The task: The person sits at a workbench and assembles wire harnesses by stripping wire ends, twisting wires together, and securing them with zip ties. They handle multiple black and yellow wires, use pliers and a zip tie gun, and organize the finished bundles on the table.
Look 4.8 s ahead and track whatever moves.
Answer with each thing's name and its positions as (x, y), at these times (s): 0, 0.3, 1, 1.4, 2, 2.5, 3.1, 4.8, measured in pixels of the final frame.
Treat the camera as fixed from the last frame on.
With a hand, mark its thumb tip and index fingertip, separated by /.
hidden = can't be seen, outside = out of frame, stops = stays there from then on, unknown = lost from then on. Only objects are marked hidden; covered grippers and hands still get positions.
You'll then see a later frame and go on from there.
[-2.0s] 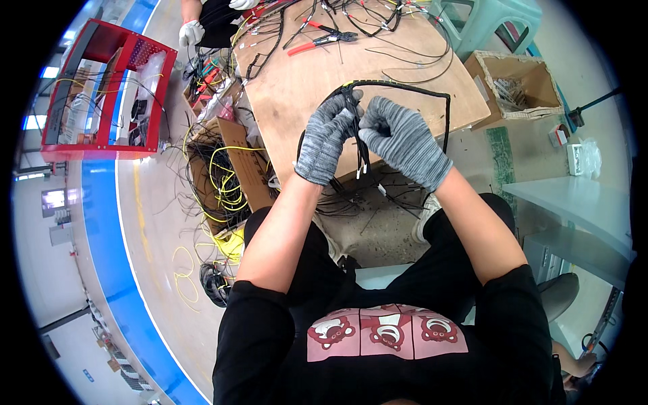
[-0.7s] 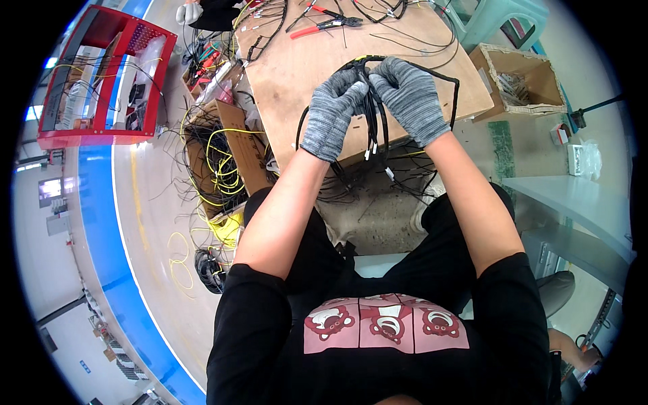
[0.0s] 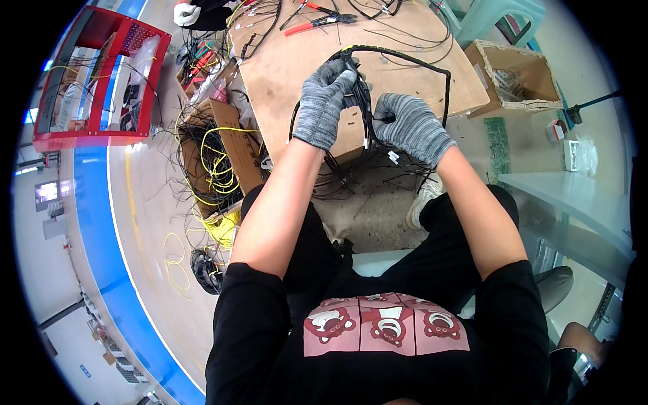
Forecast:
black wire harness: (354, 73) (355, 73) (366, 72) (368, 71) (370, 73) (377, 75) (379, 78) (393, 79)
left hand: (352, 71)/(356, 64) (354, 73)/(358, 65) (367, 79)/(370, 69) (371, 80)/(375, 68) (374, 81)/(380, 72) (376, 84)/(377, 70) (383, 84)/(381, 69) (387, 83)/(390, 74)
right hand: (378, 124)/(384, 119) (382, 105)/(383, 96) (385, 78)/(375, 69) (390, 72)/(386, 66) (385, 76)/(384, 68) (385, 94)/(385, 92) (387, 95)/(386, 94) (400, 89)/(395, 83)

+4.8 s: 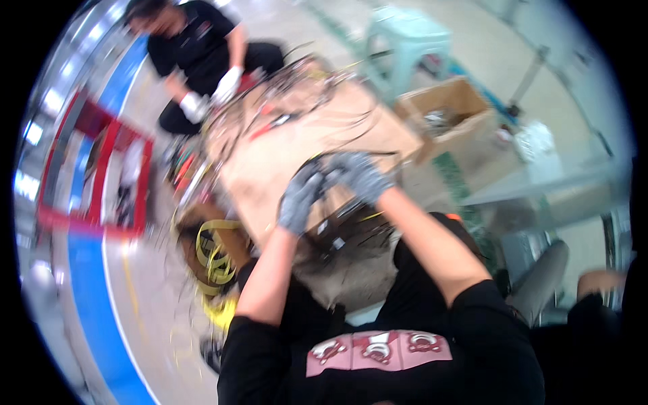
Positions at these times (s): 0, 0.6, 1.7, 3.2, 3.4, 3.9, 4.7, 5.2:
black wire harness: (324, 170) (288, 181) (290, 180) (295, 180) (295, 181) (296, 180) (303, 177) (305, 175)
left hand: (319, 176)/(322, 166) (287, 189)/(292, 173) (289, 188)/(295, 183) (295, 186)/(299, 181) (294, 187)/(300, 185) (294, 187)/(299, 183) (303, 183)/(302, 180) (305, 183)/(304, 180)
right hand: (332, 176)/(327, 172) (300, 181)/(298, 175) (302, 182)/(303, 179) (307, 195)/(314, 191) (318, 189)/(319, 184) (323, 193)/(325, 189) (315, 182)/(315, 175) (316, 183)/(314, 186)

